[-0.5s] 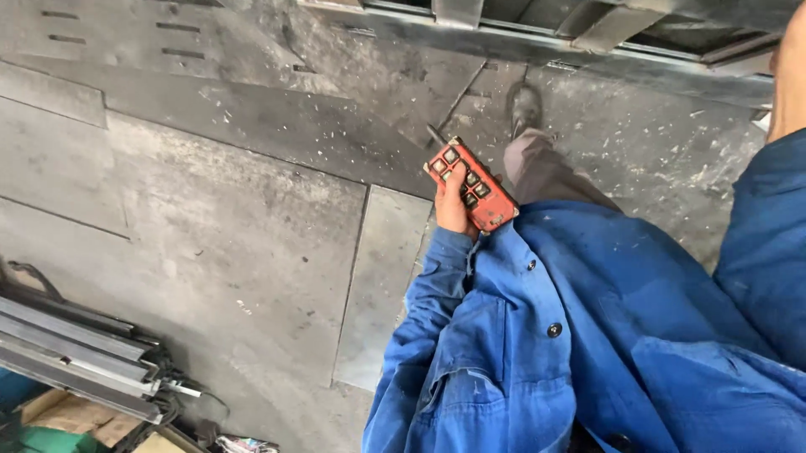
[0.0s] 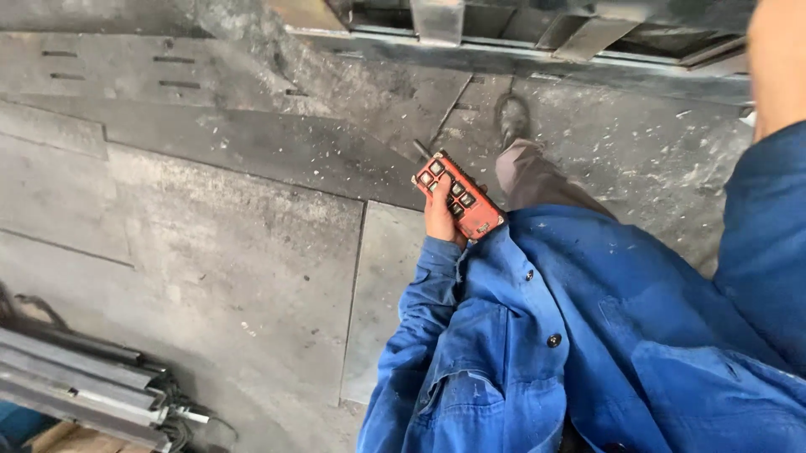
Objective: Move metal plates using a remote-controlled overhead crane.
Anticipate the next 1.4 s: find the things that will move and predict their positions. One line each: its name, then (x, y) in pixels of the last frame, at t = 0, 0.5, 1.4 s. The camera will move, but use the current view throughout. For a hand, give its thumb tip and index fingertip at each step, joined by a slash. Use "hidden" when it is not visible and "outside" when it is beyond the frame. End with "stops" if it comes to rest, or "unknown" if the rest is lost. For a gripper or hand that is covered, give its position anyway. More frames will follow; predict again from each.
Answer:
red crane remote control: (458, 196) (465, 190) (490, 172)
left hand: (445, 176)/(456, 171) (450, 167)/(460, 160) (479, 153)/(483, 145)

